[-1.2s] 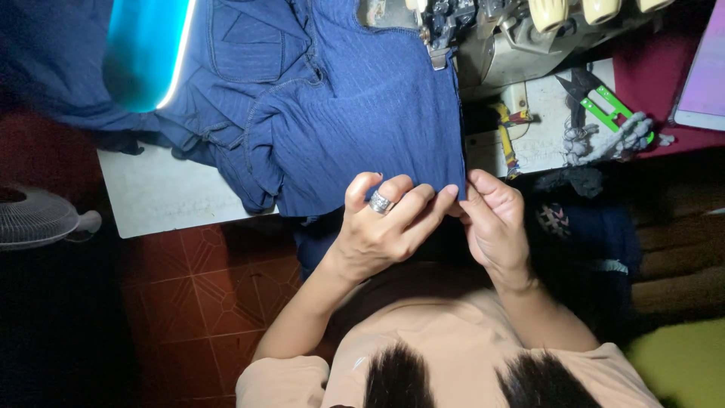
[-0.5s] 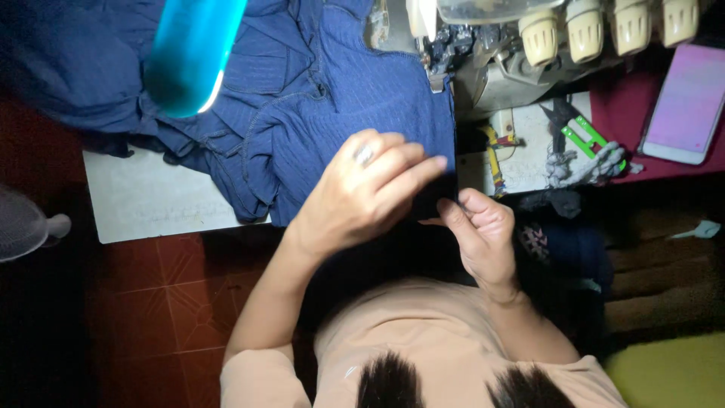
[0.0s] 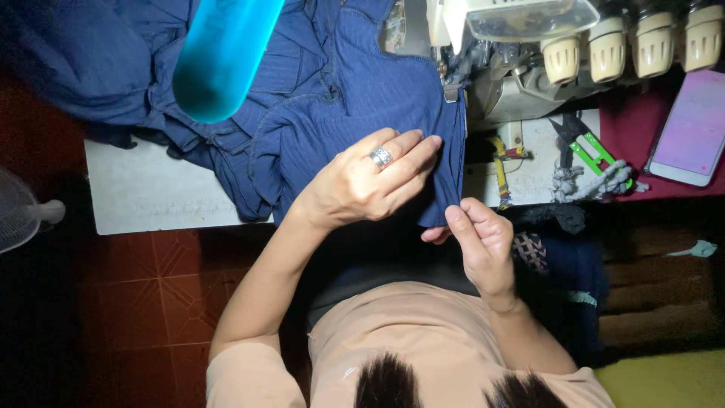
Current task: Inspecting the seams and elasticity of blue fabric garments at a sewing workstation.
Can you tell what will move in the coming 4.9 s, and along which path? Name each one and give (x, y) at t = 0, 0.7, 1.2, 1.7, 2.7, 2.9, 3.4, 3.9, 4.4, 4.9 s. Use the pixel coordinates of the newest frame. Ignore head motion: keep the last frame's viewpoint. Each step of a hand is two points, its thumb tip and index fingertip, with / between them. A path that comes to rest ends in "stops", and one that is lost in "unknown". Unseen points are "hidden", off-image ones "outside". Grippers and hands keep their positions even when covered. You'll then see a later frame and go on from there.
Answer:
blue fabric garment: (346, 119) (363, 97) (330, 96) (306, 113) (338, 149) (337, 147) (353, 139) (339, 156) (352, 164) (353, 163)
left hand: (426, 171)/(437, 163) (390, 58)/(409, 50) (414, 167)/(440, 134) (414, 119)/(431, 73) (442, 162)/(453, 116) (443, 151)/(454, 104) (424, 231)/(434, 187) (291, 276)/(286, 264) (417, 322)/(421, 267) (355, 276)/(360, 266)
right hand: (448, 209)/(437, 231) (453, 133)/(470, 178) (454, 118)/(457, 154) (466, 145)/(464, 189) (443, 234)/(447, 215) (441, 224)/(441, 199) (441, 221)/(443, 191) (439, 257)/(440, 234) (432, 269)/(435, 271) (573, 322)/(565, 308)

